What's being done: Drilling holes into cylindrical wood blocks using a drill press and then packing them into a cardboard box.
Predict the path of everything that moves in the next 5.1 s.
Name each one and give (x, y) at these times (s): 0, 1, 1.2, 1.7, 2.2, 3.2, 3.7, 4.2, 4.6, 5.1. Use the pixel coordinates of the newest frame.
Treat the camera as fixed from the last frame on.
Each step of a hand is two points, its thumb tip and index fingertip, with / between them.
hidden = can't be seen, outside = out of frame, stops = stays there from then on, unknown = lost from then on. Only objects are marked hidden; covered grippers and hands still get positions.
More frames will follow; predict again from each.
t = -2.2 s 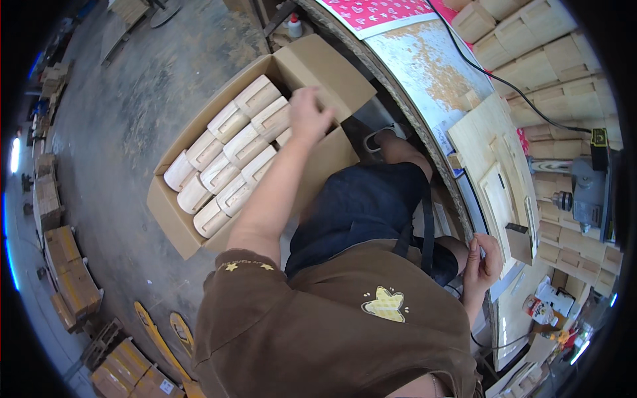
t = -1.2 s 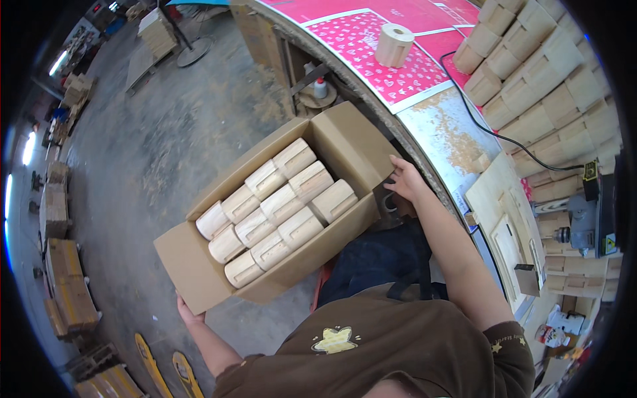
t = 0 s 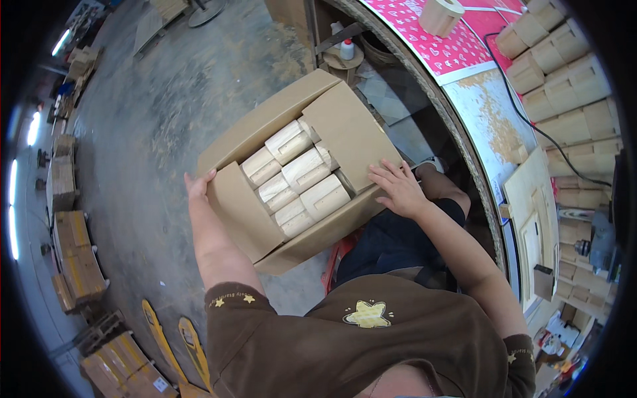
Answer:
cardboard box: (297, 174) (305, 180) (306, 178) (308, 191) (312, 193) (320, 186) (301, 165) (298, 164) (406, 189) (406, 189)
left hand: (213, 171)/(191, 172) (243, 213)/(228, 198) (256, 212)/(229, 198) (254, 206)/(226, 193) (256, 204)/(228, 191) (279, 218)/(284, 190) (276, 179)/(257, 164) (266, 162)/(248, 150) (446, 38)/(429, 18) (505, 73)/(505, 52)
right hand: (381, 199)/(372, 176) (391, 198)/(401, 188) (398, 194)/(404, 176) (406, 190)/(405, 186) (417, 190)/(414, 193) (405, 266)/(395, 257) (441, 255)/(436, 251) (444, 255)/(440, 251) (494, 294)/(494, 288) (532, 326)/(547, 321)

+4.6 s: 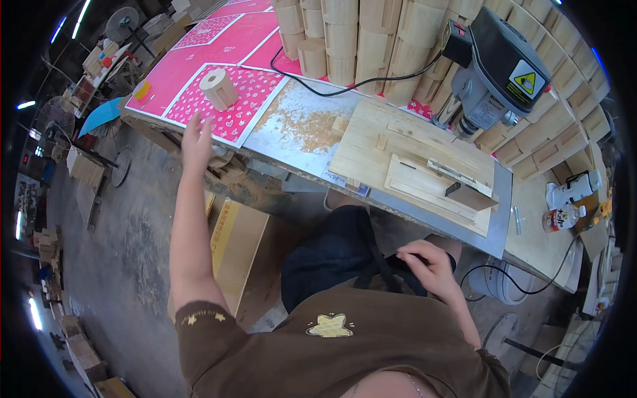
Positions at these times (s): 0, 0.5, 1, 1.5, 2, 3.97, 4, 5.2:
cylindrical wood block: (313, 58) (319, 62) (316, 60) (294, 51) (381, 161) (426, 154) (424, 152) (441, 158)
sliding wooden jig with end plate: (440, 187) (440, 187) (440, 188) (439, 191) (449, 194) (440, 170) (439, 169) (451, 173)
left hand: (215, 116)/(206, 108) (314, 70)/(304, 52) (304, 65)/(297, 43) (283, 52)/(287, 41) (381, 147)/(390, 137) (401, 168)/(404, 148) (399, 168)/(402, 148) (414, 175)/(417, 151)
right hand: (408, 256)/(403, 251) (506, 238)/(521, 219) (473, 219)/(480, 206) (474, 228)/(481, 214) (471, 214)/(475, 201) (553, 72)/(543, 77) (545, 67)/(537, 72) (544, 89)/(539, 100)

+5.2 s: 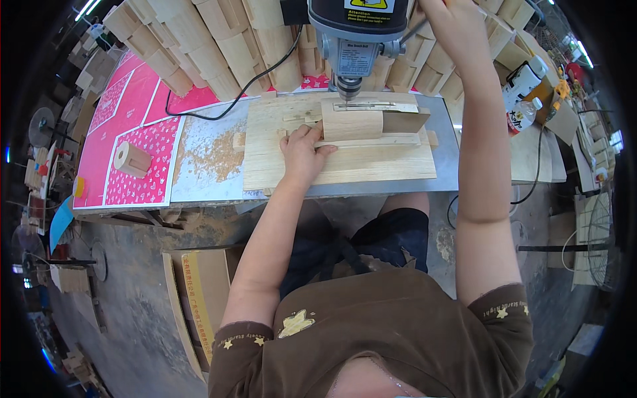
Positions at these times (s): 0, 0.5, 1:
drill press feed lever: (416, 29) (407, 77) (415, 19)
right hand: outside/(425, 9) (400, 99)/(401, 101) (415, 2)/(415, 7)

